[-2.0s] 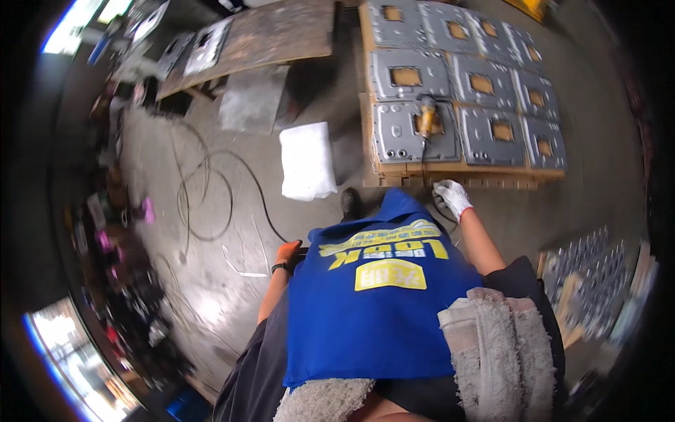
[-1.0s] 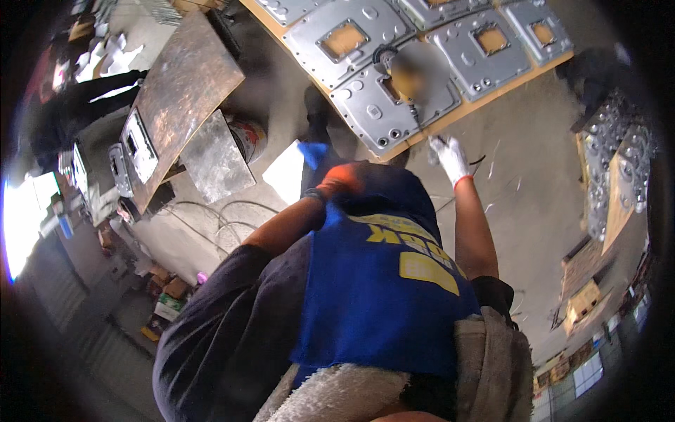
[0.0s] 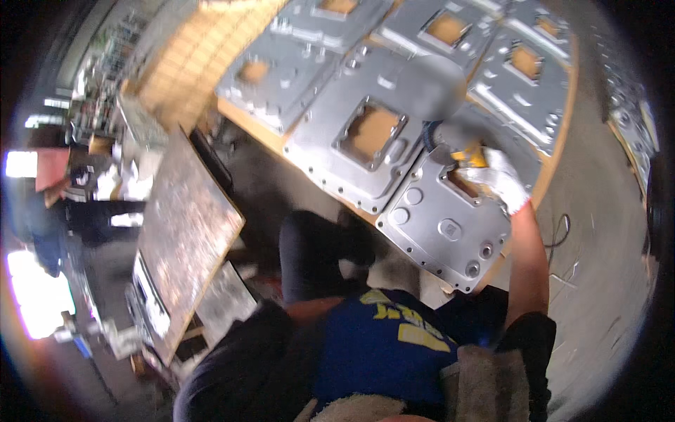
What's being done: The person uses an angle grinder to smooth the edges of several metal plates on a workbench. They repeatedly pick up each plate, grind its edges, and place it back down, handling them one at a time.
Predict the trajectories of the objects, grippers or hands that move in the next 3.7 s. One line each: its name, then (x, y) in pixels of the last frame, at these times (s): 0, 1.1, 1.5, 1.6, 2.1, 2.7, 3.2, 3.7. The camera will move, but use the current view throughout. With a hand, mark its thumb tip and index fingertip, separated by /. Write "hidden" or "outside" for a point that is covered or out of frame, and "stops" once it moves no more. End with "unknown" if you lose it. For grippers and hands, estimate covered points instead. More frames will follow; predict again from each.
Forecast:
yellow angle grinder: (467, 153) (488, 373) (494, 314) (491, 302) (469, 276) (467, 262) stops
left hand: (372, 299)/(377, 287) (440, 333)/(452, 318) (469, 319)/(468, 311) (471, 316)/(475, 308) (473, 293)/(484, 290) (470, 297)/(480, 283) (465, 308)/(480, 288) (462, 315)/(482, 281)
right hand: (457, 172)/(461, 158) (514, 334)/(497, 318) (497, 297)/(492, 284) (491, 287)/(490, 275) (473, 270)/(478, 261) (474, 261)/(476, 253) (471, 267)/(479, 259) (471, 268)/(478, 257)

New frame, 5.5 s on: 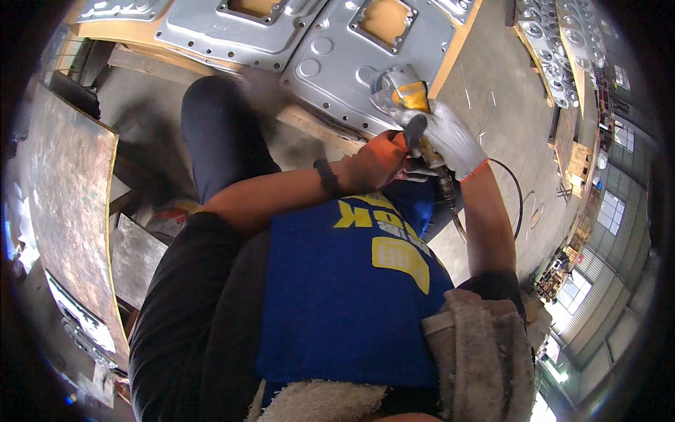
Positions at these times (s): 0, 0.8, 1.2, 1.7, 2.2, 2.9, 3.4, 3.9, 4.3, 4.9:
yellow angle grinder: (412, 105) (404, 97) (414, 107) (411, 106) (405, 103) (481, 141) (485, 137) (482, 138) (472, 128) (478, 147)
gray metal plate with square opening: (370, 53) (370, 53) (370, 53) (370, 53) (370, 53) (377, 49) (372, 44) (378, 66) (254, 95) (68, 252)
left hand: (412, 136)/(413, 146) (408, 126)/(413, 136) (416, 143)/(418, 150) (406, 143)/(413, 147) (405, 141)/(407, 150) (407, 64)/(386, 34) (387, 59)/(371, 37) (386, 64)/(371, 46) (278, 72)/(230, 48) (55, 244)/(54, 255)
right hand: (407, 112)/(410, 112) (403, 101)/(403, 105) (410, 115)/(411, 117) (402, 114)/(407, 114) (398, 108)/(399, 106) (491, 145)/(477, 131) (490, 143)/(482, 129) (486, 140)/(475, 122) (483, 124)/(471, 112) (494, 146)/(487, 130)

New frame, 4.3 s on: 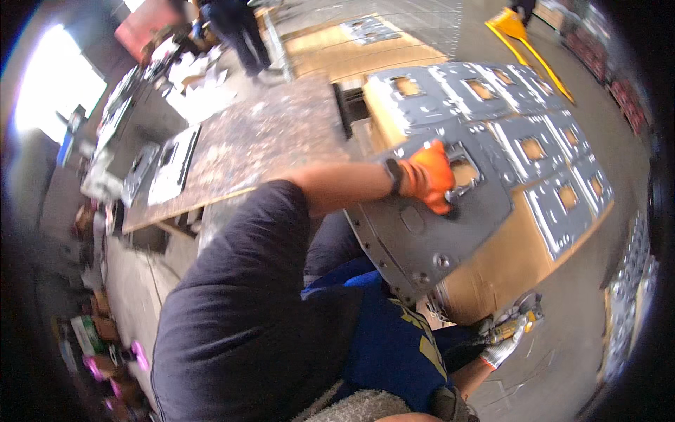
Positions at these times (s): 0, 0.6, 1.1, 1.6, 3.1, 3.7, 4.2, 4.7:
yellow angle grinder: (515, 323) (511, 330) (502, 316) (493, 330) (504, 335) (504, 338) (501, 336) (508, 306)
gray metal plate with square opening: (430, 209) (239, 149) (249, 148) stops
gray metal plate with square opening: (527, 148) (527, 148) (527, 148) (472, 176) (459, 204) (474, 215) (474, 227) (475, 229)
left hand: (444, 210)/(434, 186) (243, 137)/(231, 137) (388, 155)/(391, 138) (450, 208)/(446, 186) (451, 210)/(464, 203) (472, 202)/(475, 194) (475, 222)/(477, 211) (466, 319)/(475, 316)
right hand: (524, 321)/(520, 311) (523, 331)/(523, 321) (508, 321)/(500, 310) (494, 329)/(492, 320) (503, 336)/(501, 327) (503, 336)/(502, 326) (504, 336)/(502, 325) (500, 304)/(500, 302)

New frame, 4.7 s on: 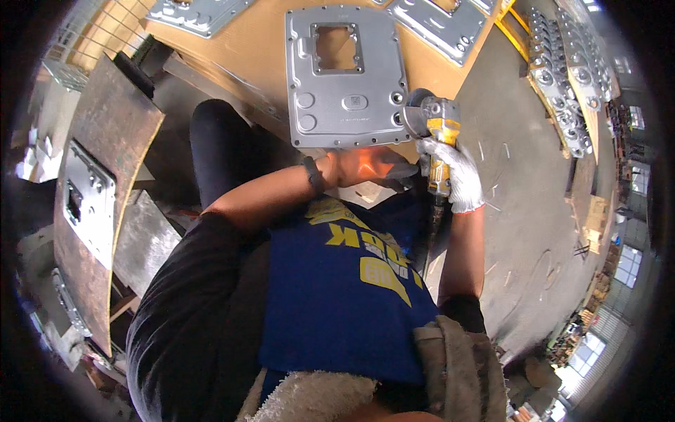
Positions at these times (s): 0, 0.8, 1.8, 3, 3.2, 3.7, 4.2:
yellow angle grinder: (440, 139) (396, 116) (400, 121) (392, 118) (402, 121) (394, 120) (389, 117)
left hand: (401, 179)/(409, 167) (396, 158)/(404, 140) (398, 156)/(406, 149) (395, 146)/(406, 143) (396, 153)/(405, 146) (390, 144)/(402, 144) (392, 142)/(403, 140)
right hand: (429, 144)/(427, 139) (386, 127)/(391, 127) (397, 134)/(400, 132) (390, 125)/(393, 126) (399, 132)/(403, 132) (390, 132)/(395, 131) (383, 125)/(384, 125)

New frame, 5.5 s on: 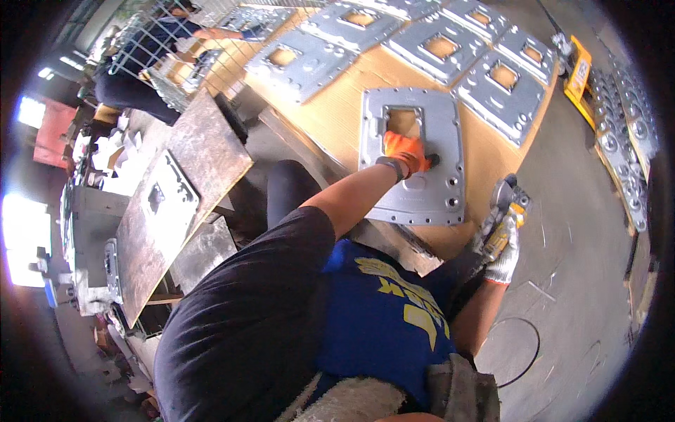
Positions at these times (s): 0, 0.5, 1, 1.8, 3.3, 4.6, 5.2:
yellow angle grinder: (507, 215) (500, 207) (490, 212) (485, 196) (498, 213) (415, 176) (411, 171)
gray metal plate with square opening: (411, 156) (295, 172) (162, 209) stops
gray metal plate with square opening: (297, 63) (297, 63) (297, 63) (298, 73) (385, 138) (380, 142) (380, 142)
left hand: (430, 161)/(414, 154) (291, 139)/(279, 129) (153, 193)/(150, 204) (305, 63)/(288, 57) (395, 127)/(388, 107) (423, 186)/(439, 191) (417, 178)/(437, 186)
right hand: (509, 221)/(501, 211) (504, 205)/(497, 197) (498, 210)/(489, 202) (484, 203)/(479, 197) (497, 214)/(488, 207) (409, 182)/(405, 181) (405, 177)/(402, 179)

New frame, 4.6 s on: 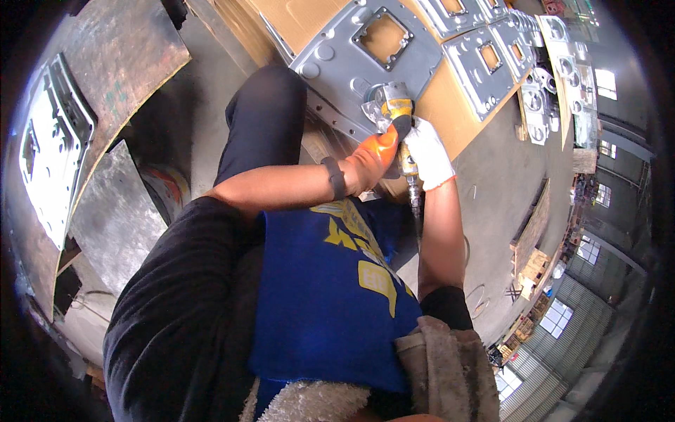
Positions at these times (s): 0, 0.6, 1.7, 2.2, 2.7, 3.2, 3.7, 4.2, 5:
yellow angle grinder: (398, 116) (396, 110) (399, 120) (402, 119) (398, 111) (386, 108) (392, 114) (447, 152) (441, 134)
gray metal plate with square opening: (366, 65) (366, 65) (366, 65) (366, 65) (366, 65) (366, 65) (366, 65) (371, 66) (284, 60)
left hand: (401, 128)/(411, 136) (398, 119)/(409, 130) (401, 133)/(410, 139) (405, 126)/(414, 138) (399, 116)/(410, 129) (390, 112)/(401, 124) (393, 116)/(402, 125) (385, 90)/(379, 57) (313, 30)/(294, 8)
right hand: (398, 125)/(389, 120) (397, 119)/(388, 117) (400, 131)/(391, 128) (401, 126)/(392, 124) (401, 115)/(389, 114) (389, 114)/(379, 115) (392, 122)/(385, 121) (448, 150)/(439, 140) (442, 135)/(432, 129)

